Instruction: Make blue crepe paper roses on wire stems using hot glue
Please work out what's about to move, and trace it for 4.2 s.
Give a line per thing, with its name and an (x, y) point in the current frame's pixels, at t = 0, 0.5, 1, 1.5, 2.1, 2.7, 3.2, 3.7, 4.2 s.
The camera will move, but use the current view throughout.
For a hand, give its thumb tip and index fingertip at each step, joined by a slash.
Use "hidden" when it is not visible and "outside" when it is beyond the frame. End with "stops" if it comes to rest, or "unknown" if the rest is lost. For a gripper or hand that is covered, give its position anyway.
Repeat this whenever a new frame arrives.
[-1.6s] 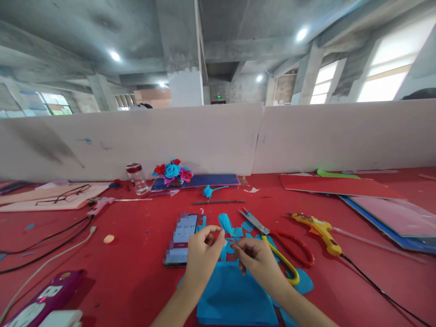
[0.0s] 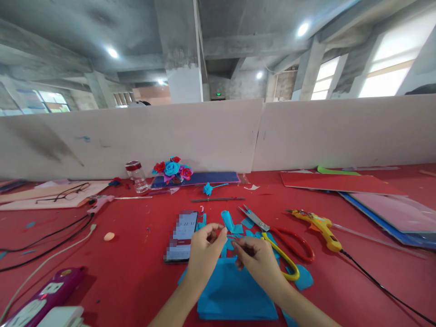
blue crepe paper rosebud on wire stem: (227, 220) (227, 220) (229, 219) (228, 219) (230, 219) (229, 219) (234, 217) (235, 219) (236, 221)
left hand: (228, 228)/(227, 235) (228, 227)/(227, 235) (227, 227)/(228, 232) (228, 228)/(229, 232) (226, 226)/(226, 231) (227, 228)/(227, 232) (220, 225)/(218, 232) (238, 234)/(241, 241) (238, 237)/(240, 251)

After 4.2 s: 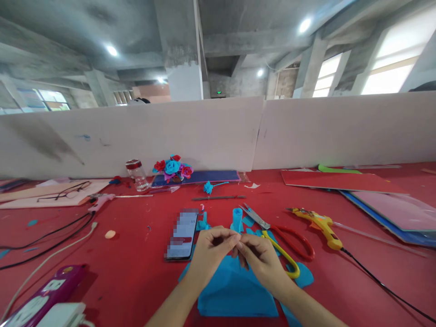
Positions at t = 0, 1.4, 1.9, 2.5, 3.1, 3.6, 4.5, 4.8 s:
blue crepe paper rosebud on wire stem: (237, 219) (238, 215) (230, 211) (232, 214) stops
yellow hot glue gun: (322, 223) (322, 223) (322, 223) (321, 199) (284, 226) (273, 233) (280, 235) (279, 235)
left hand: (239, 235)/(240, 249) (238, 232)/(243, 233) (232, 226)/(236, 229) (236, 229)/(237, 231) stops
right hand: (236, 241)/(235, 258) (235, 238)/(235, 256) (316, 222)/(316, 229) (308, 214)/(314, 223) (267, 232)/(265, 228) (264, 237)/(265, 241) (270, 238)/(272, 242) (269, 238)/(270, 242)

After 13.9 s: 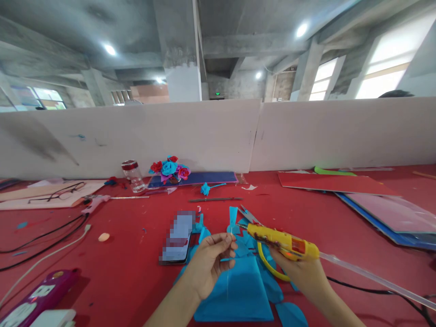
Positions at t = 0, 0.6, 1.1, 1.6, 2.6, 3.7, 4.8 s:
blue crepe paper rosebud on wire stem: (233, 216) (237, 219) (238, 219) (237, 218) (235, 230) (233, 246) (232, 256)
yellow hot glue gun: (286, 242) (283, 244) (281, 245) (284, 244) (308, 229) (307, 232) (294, 231)
left hand: (233, 236)/(233, 238) (238, 239)/(237, 242) (238, 239)/(238, 241) (238, 238)/(237, 240) (232, 239)/(237, 237) (233, 241)/(241, 249) (229, 240)/(235, 239)
right hand: (270, 244)/(271, 243) (266, 246)/(266, 242) (265, 246)/(265, 245) (268, 245)/(267, 242) (286, 228)/(291, 241) (284, 231)/(283, 236) (274, 233)/(279, 244)

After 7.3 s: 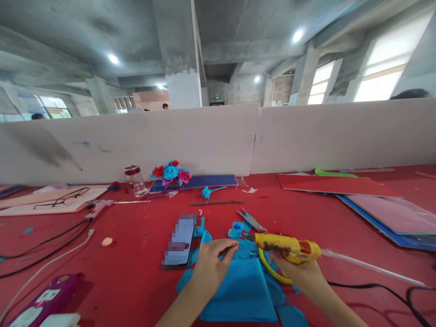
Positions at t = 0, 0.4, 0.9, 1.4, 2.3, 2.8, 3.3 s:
blue crepe paper rosebud on wire stem: (245, 228) (240, 226) (237, 223) (241, 225) (240, 224) (239, 223) (236, 222)

